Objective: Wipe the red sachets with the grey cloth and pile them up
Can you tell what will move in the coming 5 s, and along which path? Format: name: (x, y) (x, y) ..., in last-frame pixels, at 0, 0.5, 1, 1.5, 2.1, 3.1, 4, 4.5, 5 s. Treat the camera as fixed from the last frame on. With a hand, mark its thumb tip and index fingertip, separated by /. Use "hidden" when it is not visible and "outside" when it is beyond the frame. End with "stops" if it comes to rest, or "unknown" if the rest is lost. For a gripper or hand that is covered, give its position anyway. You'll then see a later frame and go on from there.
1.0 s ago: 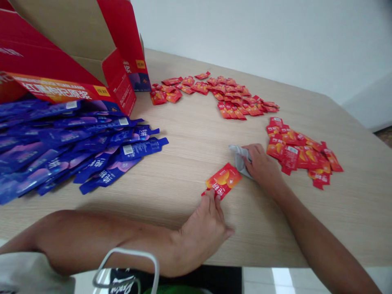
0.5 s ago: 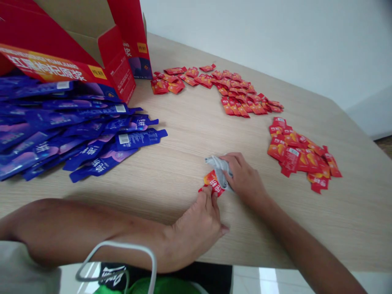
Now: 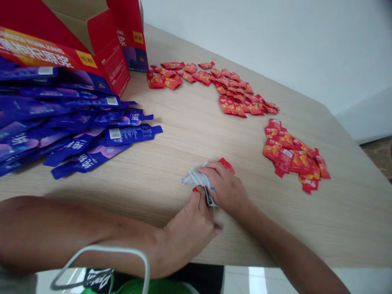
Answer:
grey cloth: (201, 183) (237, 155) (224, 162) (297, 143) (266, 156) (252, 177) (244, 168) (259, 155) (245, 158)
red sachet: (214, 176) (216, 176) (212, 177) (242, 175) (296, 175) (304, 183) stops
red sachet: hidden hidden hidden hidden hidden hidden (223, 110) (211, 172) (205, 181)
left hand: (218, 226)/(205, 199) (219, 226)/(209, 196) (218, 225)/(208, 194) (223, 219)/(231, 188) (283, 199)/(280, 183) unknown
right hand: (211, 179)/(205, 168) (238, 154)/(239, 145) (227, 160)/(224, 151) (302, 140)/(309, 130) (270, 160)/(279, 139) (255, 179)/(259, 160) (248, 167)/(250, 151) (264, 151)/(265, 141) (248, 153)/(248, 144)

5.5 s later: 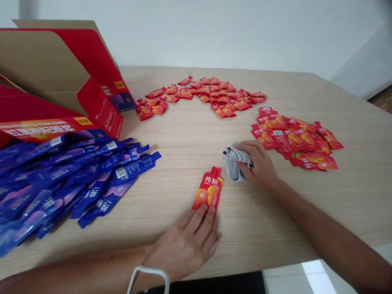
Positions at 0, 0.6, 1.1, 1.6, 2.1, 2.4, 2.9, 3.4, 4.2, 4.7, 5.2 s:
grey cloth: (236, 162) (214, 169) (210, 177) (206, 190) (203, 205) (220, 172) (209, 186) (202, 211) (238, 149) (258, 173) (246, 169)
red sachet: (208, 192) (207, 195) (206, 196) (203, 199) (207, 192) (207, 194) (205, 198) (209, 192) (214, 183) (259, 150) (265, 129)
left hand: (217, 243)/(220, 222) (224, 257)/(215, 222) (229, 292)/(217, 225) (225, 284)/(215, 224) (224, 280)/(213, 227) (225, 279)/(215, 223) (225, 278)/(215, 224) (225, 278)/(212, 231) (217, 249)/(221, 212) (265, 179)/(257, 167) (286, 155)/(284, 147)
right hand: (237, 162)/(232, 149) (218, 168)/(211, 159) (216, 177)/(206, 168) (212, 188)/(201, 181) (212, 197)/(199, 191) (223, 173)/(215, 162) (216, 184)/(205, 175) (214, 199)/(200, 191) (241, 148)/(238, 137) (261, 176)/(262, 152) (248, 170)/(246, 148)

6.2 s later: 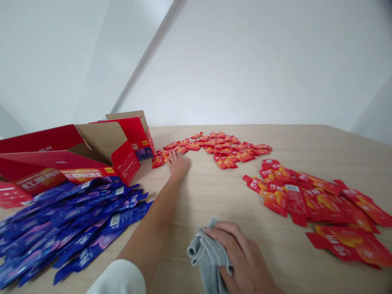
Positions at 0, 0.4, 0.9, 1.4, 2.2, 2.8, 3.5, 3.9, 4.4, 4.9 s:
grey cloth: (209, 257) (205, 255) (219, 246) (232, 222) (199, 287) outside (215, 247) (196, 293) (223, 237) (220, 244)
red sachet: hidden (166, 160) (178, 188) (218, 263) (215, 253) (218, 255) (214, 274) (216, 254) (212, 252) (211, 252)
left hand: (187, 159)/(181, 153) (181, 162)/(175, 158) (193, 208)/(188, 193) outside outside outside outside outside outside outside
right hand: (226, 262)/(206, 233) (222, 262)/(201, 237) (224, 241)/(215, 221) (234, 217)/(229, 203) (209, 275)/(198, 259) (211, 273)/(198, 259) (219, 245)/(210, 233) (209, 270)/(197, 257) (224, 236)/(216, 219) (222, 238)/(215, 224)

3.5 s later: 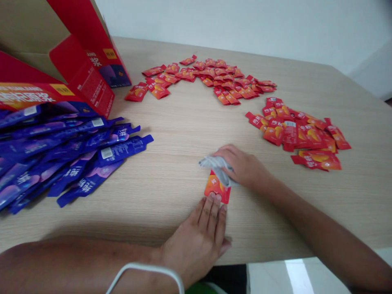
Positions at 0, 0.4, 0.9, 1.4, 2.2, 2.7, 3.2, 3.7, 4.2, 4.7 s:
grey cloth: (219, 168) (206, 196) (232, 160) (225, 166) (234, 148) (229, 149) (236, 146) (230, 165) (230, 167) (216, 180)
red sachet: (219, 185) (219, 173) (221, 171) (219, 171) (225, 169) (227, 153) (232, 154) (227, 175) (229, 181) (227, 168)
left hand: (232, 244)/(224, 209) (232, 244)/(224, 210) (233, 244)/(225, 208) (234, 247)/(229, 197) (233, 249)/(221, 192) (233, 250)/(221, 192) (232, 251)/(224, 192) (232, 249)/(227, 195) (234, 249)/(228, 199) (236, 248)/(227, 199)
right hand: (222, 167)/(214, 159) (216, 182)/(204, 176) (233, 160)/(226, 147) (227, 162)/(220, 152) (235, 148)/(230, 138) (232, 146)/(228, 138) (238, 142)/(235, 136) (230, 160)/(226, 151) (230, 160)/(226, 152) (221, 175)/(212, 167)

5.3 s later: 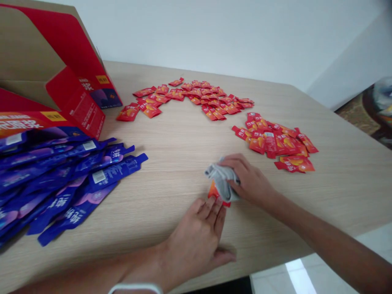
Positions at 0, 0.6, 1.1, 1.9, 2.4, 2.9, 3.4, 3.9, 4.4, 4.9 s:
grey cloth: (223, 180) (226, 165) (235, 156) (254, 177) (257, 184) (262, 192) (236, 185) (238, 176) (247, 160) (236, 165)
red sachet: (219, 192) (221, 186) (224, 183) (280, 160) (286, 158) (283, 160) stops
red sachet: hidden hidden hidden hidden hidden (259, 103) (217, 110) (219, 118) hidden (234, 210)
left hand: (240, 261)/(225, 211) (239, 260)/(224, 210) (232, 245)/(227, 208) (275, 190)/(283, 179) (284, 187)/(278, 178) (220, 157)/(224, 144) (214, 121)/(211, 113) (217, 127)/(209, 120) (203, 233)/(213, 205) (203, 254)/(205, 237)
right hand: (226, 176)/(219, 165) (228, 167)/(220, 157) (238, 150)/(234, 141) (254, 180)/(256, 161) unknown

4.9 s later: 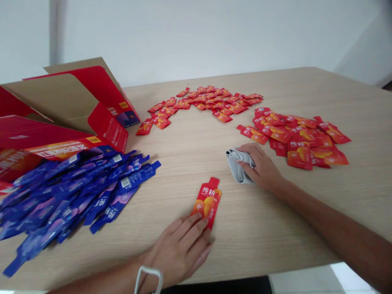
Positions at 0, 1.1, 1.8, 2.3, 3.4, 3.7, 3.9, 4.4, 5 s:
grey cloth: (239, 165) (204, 189) (211, 178) (208, 186) (194, 225) (209, 185) (218, 162) (234, 163) (229, 170)
red sachet: (206, 204) (178, 210) (178, 208) (180, 208) (184, 204) (181, 207) (188, 202) (272, 179) (379, 150)
left hand: (210, 249)/(211, 234) (214, 288)/(208, 240) (214, 285)/(207, 239) (213, 285)/(208, 239) (214, 284)/(206, 244) (214, 283)/(208, 238) (209, 285)/(209, 237) unknown
right hand: (239, 161)/(237, 152) (208, 185)/(200, 180) (215, 176)/(208, 167) (211, 185)/(203, 178) (201, 215)/(191, 212) (214, 182)/(205, 175) (221, 161)/(216, 151) (237, 165)/(234, 143) (231, 173)/(231, 151)

